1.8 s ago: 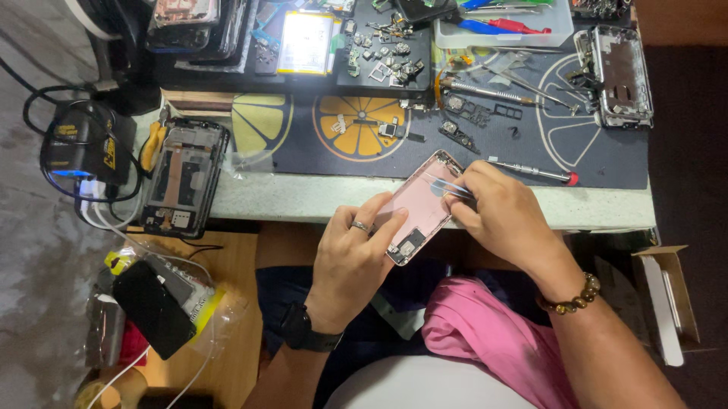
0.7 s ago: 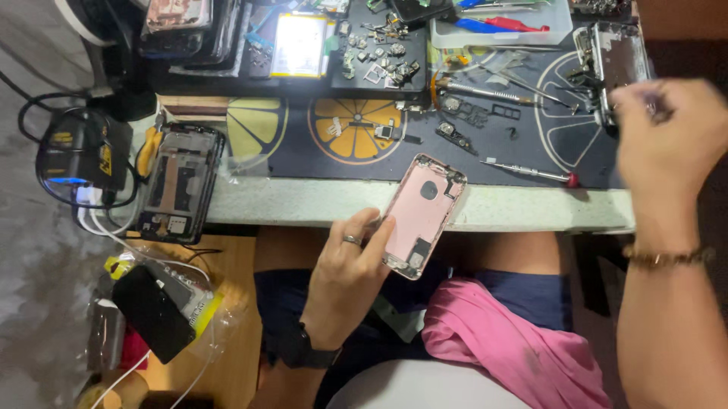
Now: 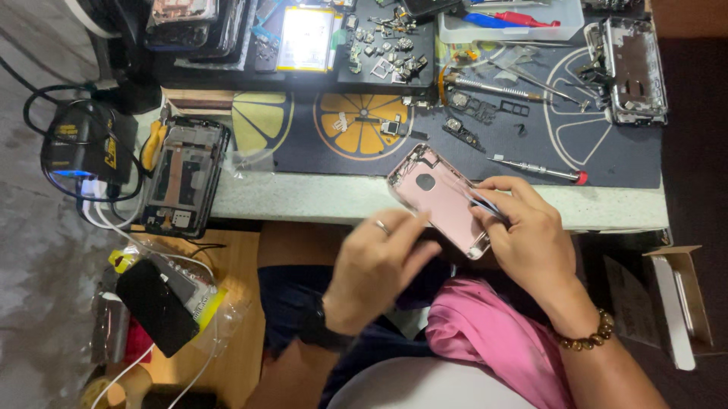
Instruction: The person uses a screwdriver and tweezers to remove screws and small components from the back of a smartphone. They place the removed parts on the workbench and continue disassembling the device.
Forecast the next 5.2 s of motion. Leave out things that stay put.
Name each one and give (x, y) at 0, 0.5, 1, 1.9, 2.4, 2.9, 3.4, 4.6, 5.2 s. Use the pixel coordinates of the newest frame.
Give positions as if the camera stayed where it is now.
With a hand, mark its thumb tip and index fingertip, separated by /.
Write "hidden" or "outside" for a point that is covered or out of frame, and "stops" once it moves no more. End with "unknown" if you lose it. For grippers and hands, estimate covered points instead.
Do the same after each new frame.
pink smartphone back housing: (442, 201) (452, 202) (453, 193) (462, 187) (465, 187) (465, 188) (465, 189) (462, 191) (456, 195)
light blue tweezers: (488, 207) (485, 174) (460, 157) (495, 151) (485, 153) (482, 152) (481, 147) (479, 146) (475, 171)
silver screwdriver with red cap: (541, 170) (541, 170) (541, 170) (559, 171) hidden hidden hidden hidden hidden
left hand: (432, 253)/(427, 213) (422, 223)/(422, 184) (423, 214)/(419, 182) (428, 217)/(413, 174) (429, 219)/(414, 176) (428, 219)/(413, 176) (429, 222)/(413, 177) (428, 223)/(412, 179) (425, 227)/(413, 180)
right hand: (479, 212)/(477, 195) (487, 187)/(487, 164) (477, 160)/(469, 150) (563, 178)/(567, 168) (533, 170)/(516, 153) (519, 167)/(509, 152) (526, 154)/(521, 140) (515, 150)/(516, 147) (505, 170)/(505, 165)

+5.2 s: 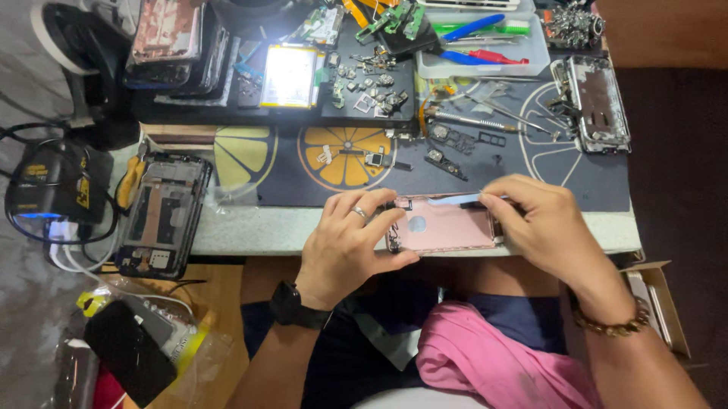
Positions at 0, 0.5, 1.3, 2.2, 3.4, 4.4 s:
light blue tweezers: (461, 200) (478, 199) (488, 190) (505, 113) stops
silver screwdriver with red cap: hidden hidden hidden (467, 257) (469, 284) (461, 260)
left hand: (415, 256)/(401, 211) (444, 205)/(436, 200) (455, 194)/(447, 193) (456, 263)/(461, 255) (438, 331)/(420, 306) (299, 243)/(270, 212)
right hand: (489, 198)/(488, 192) (531, 193)/(532, 190) (494, 245)/(489, 233) (470, 260)/(458, 275) (467, 300)/(456, 272) (471, 280)/(466, 247)

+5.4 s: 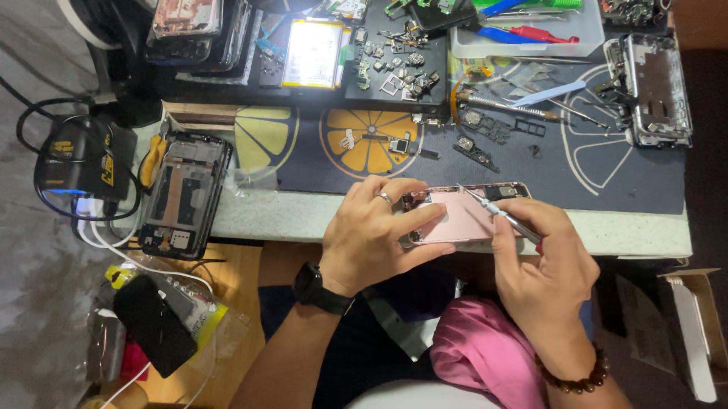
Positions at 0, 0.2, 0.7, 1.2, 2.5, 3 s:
silver screwdriver with red cap: (504, 216) (503, 222) (528, 209) (529, 211) (486, 211) (487, 213)
right hand: (500, 213)/(516, 203) (495, 222)/(513, 208) (523, 209)/(536, 204) (525, 208)/(538, 198) (492, 228)/(499, 214) (492, 233)/(498, 218)

